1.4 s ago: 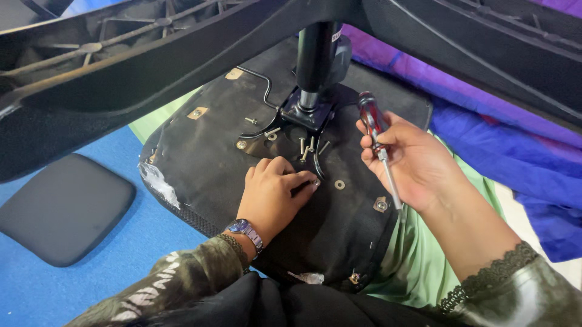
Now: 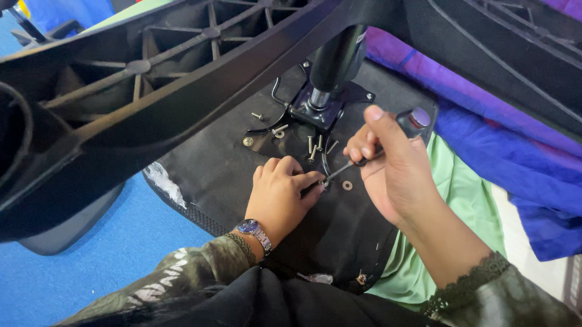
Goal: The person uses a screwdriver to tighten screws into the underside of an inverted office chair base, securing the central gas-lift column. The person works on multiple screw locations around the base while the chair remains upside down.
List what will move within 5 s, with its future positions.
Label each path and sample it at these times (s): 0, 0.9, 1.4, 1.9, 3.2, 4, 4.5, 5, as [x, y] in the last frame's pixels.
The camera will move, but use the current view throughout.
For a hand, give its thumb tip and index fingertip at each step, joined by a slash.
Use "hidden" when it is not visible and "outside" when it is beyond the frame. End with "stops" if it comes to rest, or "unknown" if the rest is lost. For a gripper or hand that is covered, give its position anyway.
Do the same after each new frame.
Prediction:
red and black screwdriver: [373, 151] [358, 168] [352, 159] [350, 161] [354, 161] [352, 158] stops
left hand: [320, 188]/[320, 177] [323, 195]/[322, 189] stops
right hand: [376, 114]/[380, 141] [358, 125]/[356, 150] [334, 150]/[350, 146] [343, 159]/[348, 138] [362, 162]/[363, 133] [366, 160]/[362, 122] [361, 162]/[361, 122] [367, 152]/[365, 113]

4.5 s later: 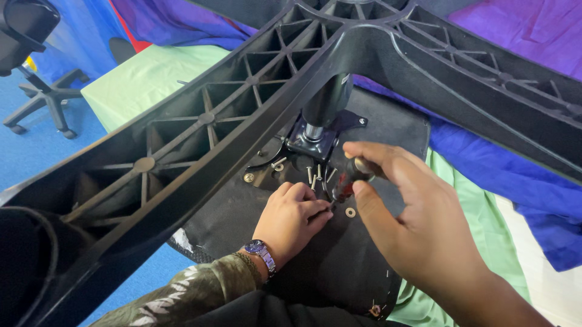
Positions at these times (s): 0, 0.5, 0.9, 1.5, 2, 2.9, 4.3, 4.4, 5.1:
red and black screwdriver: [346, 184] [347, 180] [351, 178] [345, 178] [345, 183] [347, 176] [347, 179] [351, 177] [351, 173]
right hand: [357, 187]/[354, 149] [362, 177]/[357, 141] [367, 177]/[358, 143] [349, 177]/[354, 139] [344, 181]/[349, 146] [340, 184]/[343, 151] [352, 180]/[348, 154] [367, 180]/[358, 141] [347, 183]/[355, 141]

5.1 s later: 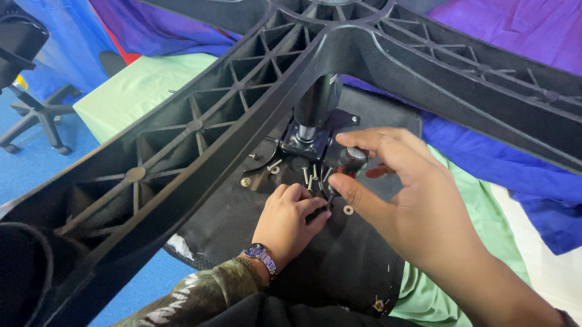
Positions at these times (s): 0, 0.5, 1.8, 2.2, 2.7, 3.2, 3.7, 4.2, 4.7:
red and black screwdriver: [344, 174] [341, 178] [347, 181] [348, 181] [345, 184] [346, 186] [351, 183] [350, 179] [349, 179]
right hand: [341, 184]/[346, 142] [342, 180]/[345, 143] [352, 182]/[359, 143] [358, 176]/[356, 144] [350, 182]/[352, 145] [356, 185]/[355, 152] [366, 180]/[362, 151] [368, 180]/[352, 147] [374, 180]/[359, 140]

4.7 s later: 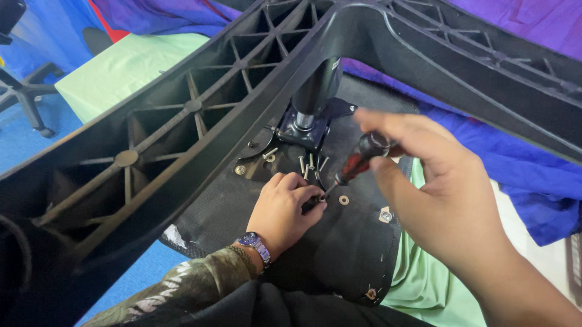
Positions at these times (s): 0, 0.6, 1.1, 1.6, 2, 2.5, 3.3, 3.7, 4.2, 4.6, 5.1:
right hand: [379, 168]/[365, 126] [373, 168]/[365, 128] [362, 166]/[360, 129] [361, 168]/[361, 136] [360, 168]/[362, 130] [357, 168]/[361, 127] [386, 160]/[380, 120] [382, 165]/[376, 123] [374, 168]/[369, 127] [367, 165]/[362, 130] [373, 164]/[364, 129]

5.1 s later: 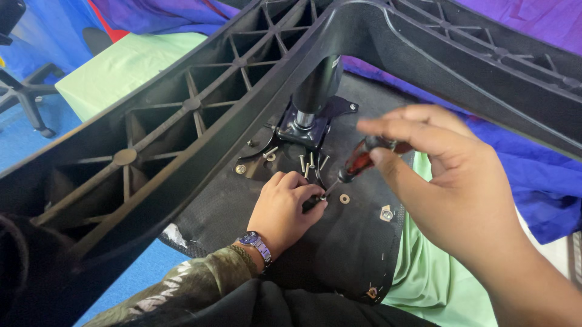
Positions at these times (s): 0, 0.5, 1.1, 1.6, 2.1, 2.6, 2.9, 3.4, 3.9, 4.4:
right hand: [373, 162]/[364, 128] [391, 161]/[384, 108] [387, 164]/[369, 116] [380, 165]/[378, 117] [370, 166]/[361, 138] [379, 165]/[373, 122] [365, 165]/[365, 131] [373, 162]/[368, 129] [371, 164]/[364, 134] [371, 168]/[364, 128]

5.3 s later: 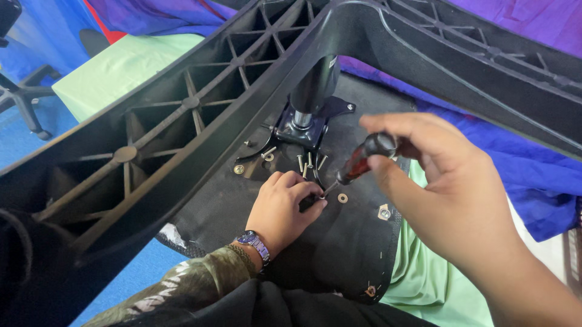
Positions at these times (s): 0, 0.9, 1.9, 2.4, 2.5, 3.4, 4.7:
right hand: [375, 167]/[370, 127] [377, 165]/[377, 119] [372, 165]/[369, 123] [375, 170]/[364, 128] [363, 174]/[361, 133] [367, 172]/[365, 129] [377, 165]/[372, 123]

